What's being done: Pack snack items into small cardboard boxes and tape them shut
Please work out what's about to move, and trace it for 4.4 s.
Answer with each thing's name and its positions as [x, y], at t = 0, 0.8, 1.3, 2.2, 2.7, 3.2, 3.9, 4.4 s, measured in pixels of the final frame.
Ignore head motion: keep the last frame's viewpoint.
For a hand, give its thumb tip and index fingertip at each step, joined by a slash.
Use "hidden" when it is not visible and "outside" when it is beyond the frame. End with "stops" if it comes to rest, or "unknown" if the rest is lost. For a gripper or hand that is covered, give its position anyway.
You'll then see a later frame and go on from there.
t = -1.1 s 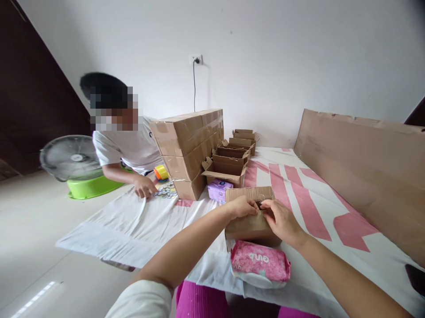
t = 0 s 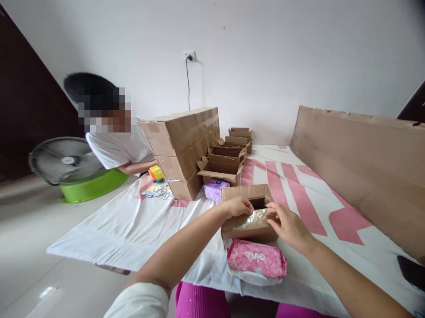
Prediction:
left hand: [255, 214]/[254, 215] [254, 214]/[253, 215] [253, 212]/[254, 215] [232, 211]/[234, 215] [244, 217]/[245, 218] [240, 197]/[244, 198] [241, 203]/[250, 201] [244, 208]/[249, 203]
right hand: [272, 218]/[266, 208] [284, 210]/[284, 211] [279, 213]/[279, 204] [271, 219]/[273, 211] [253, 207]/[251, 204] [253, 206]/[252, 203] [257, 204]/[259, 203] [264, 204]/[266, 202]

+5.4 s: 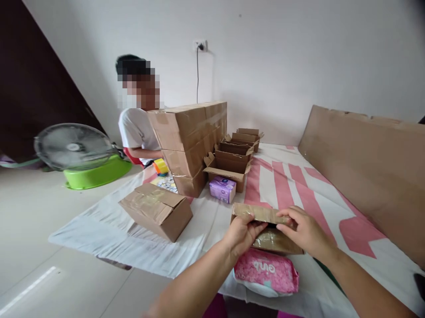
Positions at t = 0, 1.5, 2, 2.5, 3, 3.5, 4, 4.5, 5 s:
right hand: [280, 223]/[278, 218] [263, 217]/[256, 214] [262, 215]/[255, 215] [258, 212]/[257, 219] [291, 210]/[290, 215] [283, 210]/[289, 212] [295, 201]/[294, 203] [277, 222]/[281, 224] [266, 220]/[266, 225]

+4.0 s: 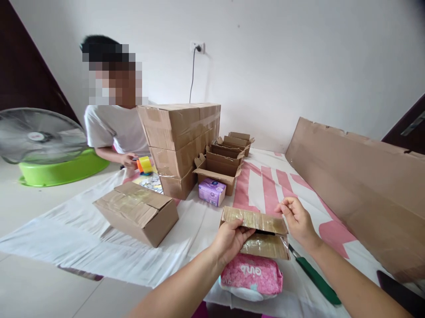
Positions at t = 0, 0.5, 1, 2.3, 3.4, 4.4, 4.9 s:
small open cardboard box: [256, 233] [255, 233] [252, 232] [241, 224] [205, 207] stops
pink wipes pack: [251, 276] [251, 276] [251, 276] [251, 276] [255, 275] [278, 220] [203, 238]
left hand: [243, 220]/[242, 213] [244, 220]/[245, 213] [244, 220]/[247, 215] [251, 228]/[250, 211] [240, 289]/[245, 244] [268, 222]/[256, 199] [187, 242]/[180, 228]
right hand: [282, 205]/[281, 206] [265, 225]/[268, 227] [254, 223]/[255, 228] [299, 219]/[298, 218] unknown

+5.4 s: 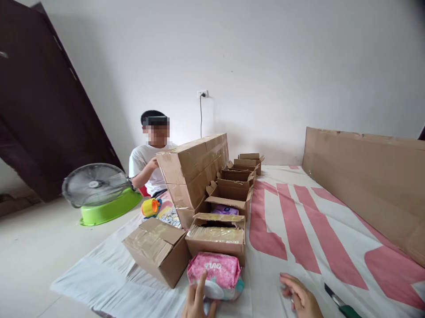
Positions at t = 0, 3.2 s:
pink wipes pack: [214, 275] [228, 219]
left hand: [209, 294]/[206, 270] [269, 284]/[271, 291]
right hand: [288, 290]/[280, 282] outside/[290, 317]

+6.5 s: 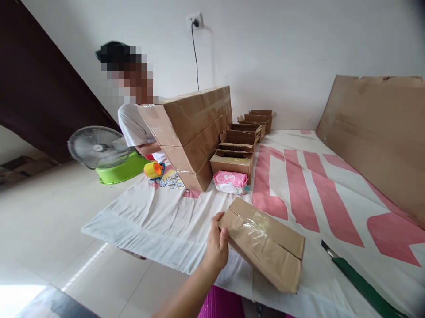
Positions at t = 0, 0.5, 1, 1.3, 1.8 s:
small taped cardboard box: [263, 243] [303, 254] [298, 250] stops
green utility knife: [356, 281] [347, 262] [338, 244] [333, 233] [289, 233]
left hand: [225, 226]/[224, 214] [254, 264]/[250, 245] [252, 265]/[250, 252] [253, 267]/[257, 257] [256, 264]/[258, 254]

